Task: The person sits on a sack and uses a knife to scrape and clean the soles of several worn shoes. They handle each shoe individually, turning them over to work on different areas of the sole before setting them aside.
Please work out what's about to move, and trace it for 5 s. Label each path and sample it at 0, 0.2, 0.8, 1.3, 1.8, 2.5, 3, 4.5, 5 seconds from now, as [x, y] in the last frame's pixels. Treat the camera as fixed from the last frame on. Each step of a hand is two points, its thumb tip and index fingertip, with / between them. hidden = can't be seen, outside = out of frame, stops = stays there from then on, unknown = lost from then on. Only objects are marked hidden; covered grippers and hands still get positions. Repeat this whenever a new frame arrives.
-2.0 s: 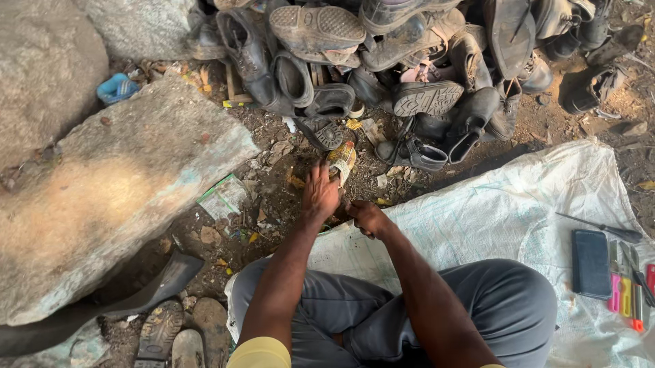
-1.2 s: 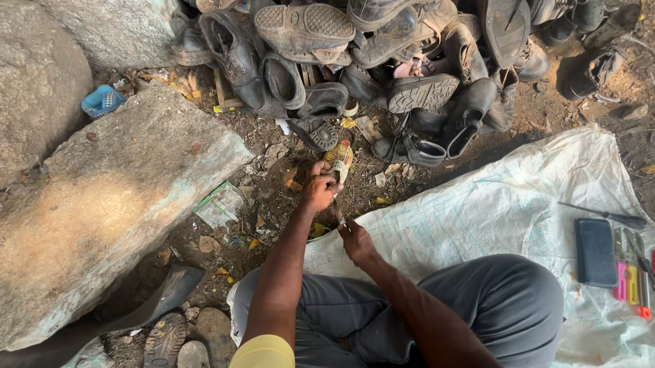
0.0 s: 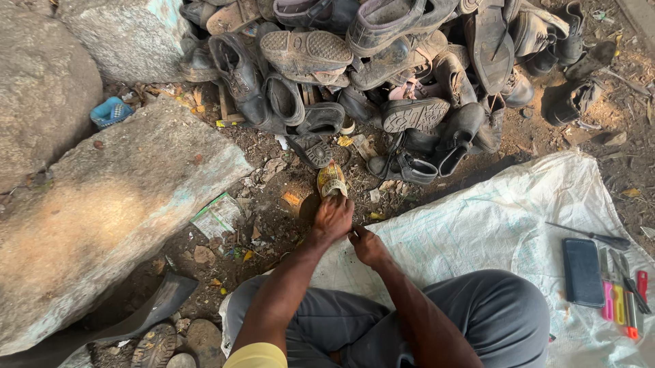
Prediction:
worn yellow patterned shoe: [332, 185] [330, 191] [319, 191] [318, 191] [317, 192] [313, 188] [312, 196] [315, 199] [318, 193]
knife: [354, 232] [361, 234] [360, 220] [355, 229] [351, 234] [348, 228] [356, 225] [343, 216] [339, 218]
left hand: [348, 208]/[344, 204] [355, 211]/[348, 200] [355, 202]/[349, 204] [352, 200]/[349, 199] [354, 199]/[349, 197] [347, 186]/[345, 186] [342, 198]/[337, 186] [342, 204]/[341, 192] [342, 196]/[338, 187]
right hand: [350, 232]/[352, 231] [358, 233]/[360, 235] [357, 223]/[359, 221] [355, 231]/[358, 236] [348, 238]/[353, 239] [345, 237]/[350, 244] [356, 233]/[361, 227] [341, 219]/[343, 224] [339, 231]/[342, 233]

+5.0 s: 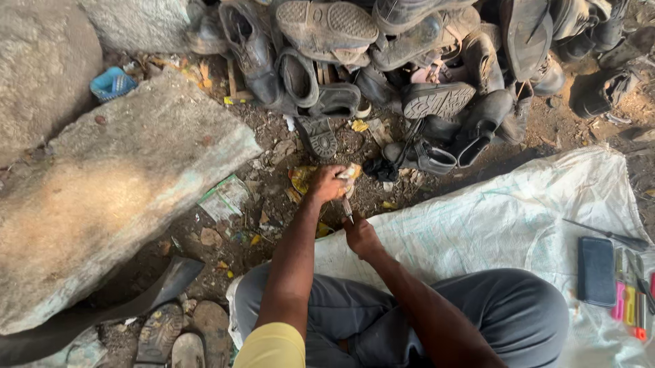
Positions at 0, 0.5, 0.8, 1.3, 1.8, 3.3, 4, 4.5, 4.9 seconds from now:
worn yellow patterned shoe: [325, 180] [323, 180] [322, 177] [327, 174] [322, 172] [326, 173] [327, 175] [327, 178] [316, 197]
knife: [347, 209] [342, 214] [346, 203] [344, 196] [340, 203] [343, 210] [345, 223] [342, 228] [351, 221]
left hand: [351, 185]/[347, 175] [345, 174]/[341, 167] [339, 166]/[335, 163] [338, 182]/[331, 173] [332, 176]/[328, 173] [342, 182]/[325, 169] [341, 176]/[326, 175] [336, 172]/[323, 174] [313, 188]/[307, 188]
right hand: [346, 222]/[350, 224] [337, 223]/[346, 226] [342, 212]/[349, 212] [347, 203]/[348, 202] [343, 212]/[346, 212] [344, 219]/[347, 216] [345, 234]/[349, 235] [342, 244]/[350, 246] [352, 230]/[359, 228]

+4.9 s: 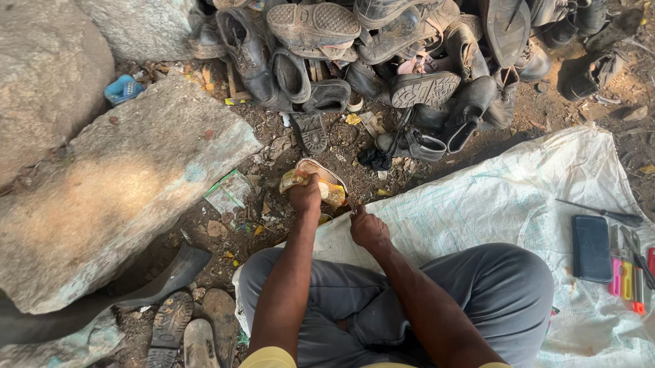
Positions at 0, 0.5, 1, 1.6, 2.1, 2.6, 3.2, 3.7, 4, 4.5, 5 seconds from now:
worn yellow patterned shoe: [318, 184] [324, 185] [325, 182] [326, 181] [328, 179] [332, 178] [327, 174] [327, 176] [325, 174] [327, 170] [334, 172]
knife: [352, 206] [351, 205] [346, 204] [343, 209] [336, 218] [359, 197] [354, 180] [351, 177] [349, 178] [339, 216] [350, 182]
left hand: [315, 175]/[310, 176] [343, 187]/[332, 172] [338, 167]/[329, 170] [335, 161]/[328, 169] [333, 156]/[327, 166] [345, 178]/[319, 164] [334, 169]/[323, 161] [337, 168]/[327, 162] [332, 163]/[325, 159] [327, 156]/[318, 155] [342, 160]/[318, 159]
right hand: [353, 214]/[360, 214] [353, 212]/[357, 211] [344, 210]/[347, 217] [342, 220]/[347, 218] [338, 230]/[340, 235] [358, 209]/[361, 209] [355, 196]/[360, 191] [351, 184]/[347, 182] [351, 187]/[348, 189] [349, 215]/[352, 216] [350, 187]/[352, 191]

